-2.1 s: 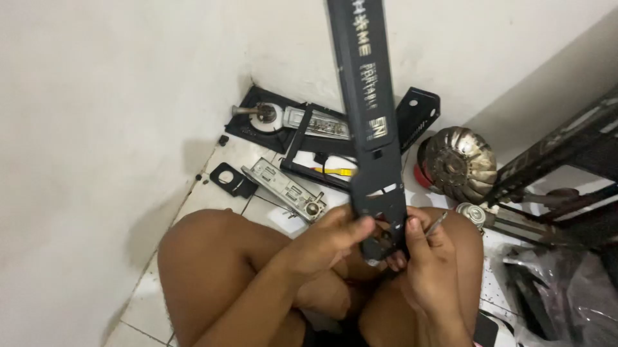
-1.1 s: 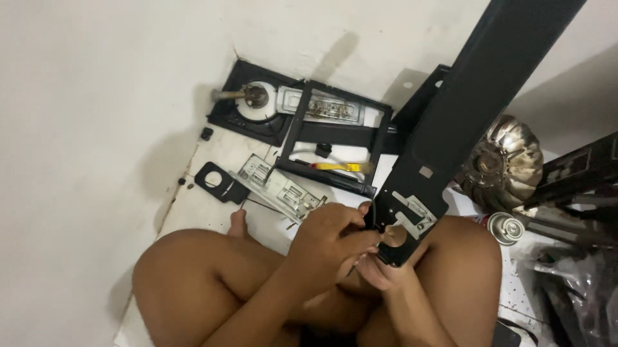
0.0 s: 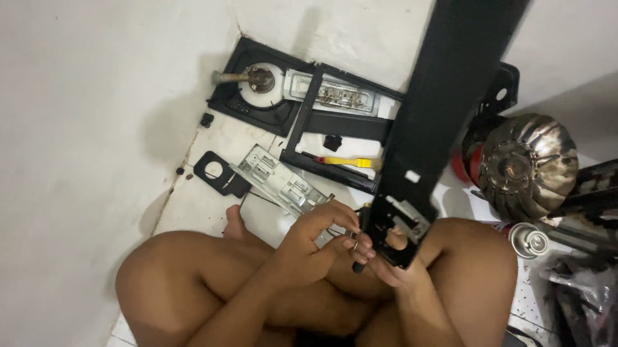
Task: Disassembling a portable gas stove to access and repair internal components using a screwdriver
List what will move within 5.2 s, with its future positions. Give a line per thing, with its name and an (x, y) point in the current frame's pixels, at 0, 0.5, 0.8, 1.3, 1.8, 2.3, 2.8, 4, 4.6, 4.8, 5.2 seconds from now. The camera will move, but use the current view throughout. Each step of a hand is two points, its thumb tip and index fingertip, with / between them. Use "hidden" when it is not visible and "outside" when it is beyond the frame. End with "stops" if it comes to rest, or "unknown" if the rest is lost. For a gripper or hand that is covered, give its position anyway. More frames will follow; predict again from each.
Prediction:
black Welhome stove front panel: (439, 111) (393, 121) (401, 121) (434, 117) (382, 130) (374, 128) (328, 151) (354, 143) (325, 154) (328, 155) (341, 151)
black-handled screwdriver: (361, 246) (360, 256) (360, 260) (371, 255) (380, 241) (388, 240) (378, 259) (389, 250) stops
piezo igniter with black wire: (359, 224) (351, 221) (346, 226) (335, 209) (340, 210) (335, 225) (333, 223) (342, 216) (331, 222) (331, 223) (335, 227)
left hand: (350, 242)/(353, 231) (358, 245)/(356, 206) (355, 244)/(357, 222) (328, 211)/(333, 200) (338, 215)/(336, 202) (342, 233)/(338, 218) (338, 236)/(341, 217) (339, 227)/(341, 212) (327, 238)/(328, 230) stops
right hand: (392, 231)/(365, 220) (379, 236)/(369, 240) (374, 244)/(354, 243) (401, 246)/(379, 217) (391, 205)/(372, 213) (392, 206)/(379, 217) (372, 233)/(367, 236) (389, 216)/(382, 230) (381, 217)/(370, 222) stops

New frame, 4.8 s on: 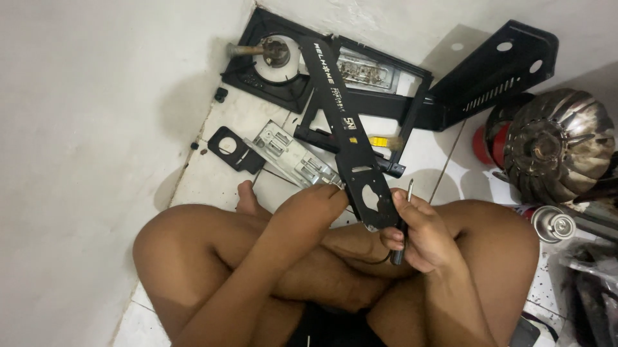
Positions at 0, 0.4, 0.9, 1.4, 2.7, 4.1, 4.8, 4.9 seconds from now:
black Welhome stove front panel: (346, 125) (360, 121) (363, 120) (358, 124) (338, 132) (338, 131) (347, 122) (345, 130)
piezo igniter with black wire: (346, 198) (349, 202) (366, 250) hidden (353, 192) (359, 190) stops
left hand: (337, 212)/(342, 205) (336, 214)/(339, 203) (327, 201)/(339, 195) (341, 195)/(356, 183) (352, 203)/(352, 188) (357, 195)/(357, 181) (356, 194)/(368, 177) (353, 193)/(364, 180)
right hand: (398, 192)/(386, 199) (400, 191)/(390, 198) (399, 188)/(391, 196) (404, 193)/(395, 202) (402, 200)/(395, 210) (400, 192)/(396, 217) (406, 191)/(396, 209) (404, 192)/(391, 207)

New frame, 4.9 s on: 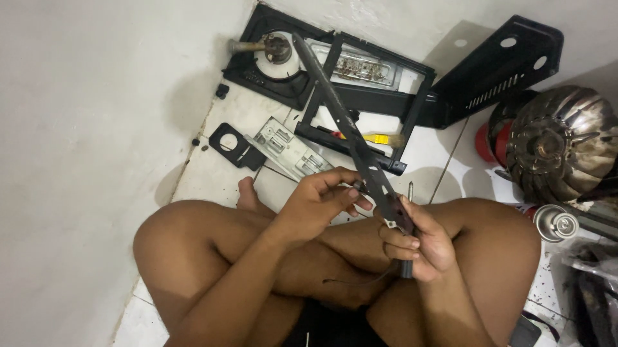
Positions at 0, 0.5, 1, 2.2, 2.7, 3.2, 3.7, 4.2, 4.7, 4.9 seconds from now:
black Welhome stove front panel: (348, 128) (431, 122) (428, 106) (414, 111) (367, 100) (304, 117) (294, 118) (323, 111) (326, 115) (323, 110)
black-handled screwdriver: (408, 231) (427, 221) (428, 218) (425, 212) (401, 221) (376, 215) (371, 226) (375, 216) (380, 223) (382, 223)
piezo igniter with black wire: (359, 188) (346, 171) (247, 47) outside (284, 9) stops
left hand: (355, 192)/(366, 179) (335, 173)/(342, 158) (254, 60)/(252, 46) (304, 55)/(311, 44) (330, 91)/(355, 95) (311, 171)/(320, 149) (309, 165)/(310, 143) (333, 205)/(327, 149) (329, 215)/(336, 154) (331, 218)/(337, 152)
right hand: (406, 192)/(392, 207) (440, 184)/(432, 193) (434, 192)/(423, 192) (423, 196)/(413, 194) (396, 201)/(384, 202) (357, 217)/(350, 207) (366, 199)/(353, 205) (370, 200)/(357, 208) (376, 200)/(365, 206) (376, 201)/(366, 208)

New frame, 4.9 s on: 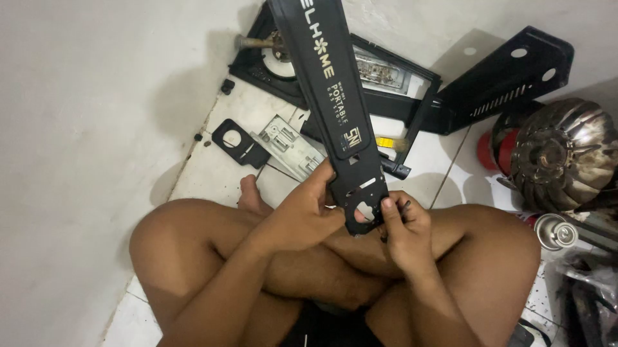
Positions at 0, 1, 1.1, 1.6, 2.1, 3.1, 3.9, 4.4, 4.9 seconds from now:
black Welhome stove front panel: (337, 111) (335, 143) (340, 142) (356, 148) (365, 149) (372, 155) (251, 109) (222, 106) (209, 95)
black-handled screwdriver: (392, 222) (376, 212) (371, 213) (369, 217) (374, 220) (374, 221) (374, 202) (324, 200) (356, 193)
silver canister tray with gas valve: (295, 150) (295, 150) (295, 150) (295, 150) (295, 150) (295, 150) (295, 150) (301, 157) (309, 144)
left hand: (344, 215)/(351, 151) (307, 149)/(352, 150) (320, 158)/(356, 158) (342, 165)/(359, 165) (357, 178)/(367, 166) (361, 183)/(374, 175) (278, 143)/(249, 107) (253, 131)/(217, 104) (237, 120)/(207, 98)
right hand: (387, 200)/(376, 206) (365, 215)/(366, 182) (365, 213)/(356, 187) (355, 212)/(349, 199) (358, 212)/(358, 205) (363, 212)/(364, 209) (359, 204)/(362, 192) (321, 204)/(323, 195) (341, 188)/(343, 184)

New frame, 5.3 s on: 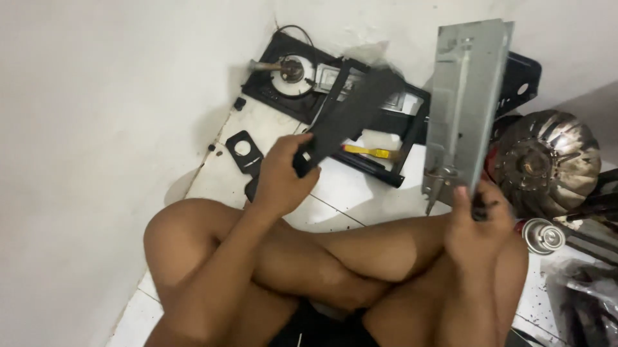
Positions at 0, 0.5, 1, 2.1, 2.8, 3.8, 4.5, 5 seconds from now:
black Welhome stove front panel: (336, 130) (380, 120) (393, 124) (363, 143) stops
black-handled screwdriver: (481, 210) (510, 203) (492, 192) (387, 210) (373, 198) (368, 198) (401, 183) (389, 202)
silver canister tray with gas valve: (465, 116) (545, 82) (531, 74) (278, 129) (262, 104) (282, 157) (265, 123) (223, 118)
left hand: (314, 170)/(309, 138) (355, 139)/(361, 118) (368, 133)/(373, 120) (298, 162)/(314, 152) (323, 180)/(304, 138) (322, 195)/(325, 179) (321, 179)/(308, 147) (267, 143)/(259, 119)
right hand: (461, 192)/(468, 184) (487, 180)/(489, 173) (470, 178)/(472, 172) (375, 222)/(373, 189) (369, 213)/(370, 182) (367, 208)/(361, 183) (403, 191)/(395, 178) (374, 197)/(371, 196)

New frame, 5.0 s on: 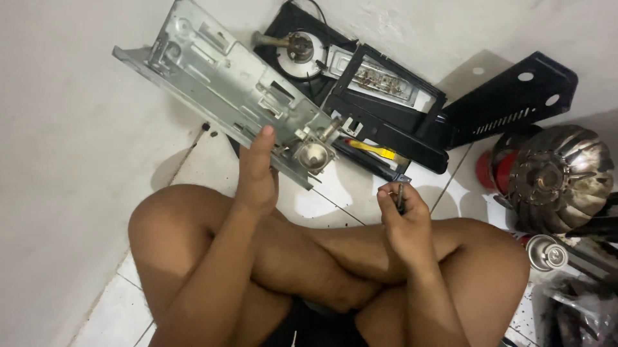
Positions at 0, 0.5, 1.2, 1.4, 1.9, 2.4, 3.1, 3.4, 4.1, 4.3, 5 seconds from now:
black-handled screwdriver: (400, 200) (396, 216) (390, 221) (393, 218) (431, 198) (452, 186) (456, 187) (465, 185) (456, 185) stops
silver canister tray with gas valve: (237, 96) (340, 130) (392, 121) (398, 118) (427, 150) (435, 145) (437, 146) (444, 148) (431, 150) (428, 148) (435, 148)
left hand: (280, 128)/(272, 99) (309, 155)/(318, 172) (367, 182)/(368, 154) (375, 194)/(365, 147) (386, 220)/(379, 170) (378, 189)/(376, 219) (379, 203)/(370, 221) (377, 216)/(375, 217) (378, 225)/(381, 197) (378, 229)/(387, 201) (370, 227)/(373, 198)
right hand: (385, 194)/(381, 193) (397, 216)/(395, 181) (402, 193)/(398, 189) (402, 193)/(400, 181) (417, 180)/(411, 182) (440, 171)/(431, 171) (442, 171)/(432, 174) (448, 170)/(439, 169) (437, 173)/(428, 176) stops

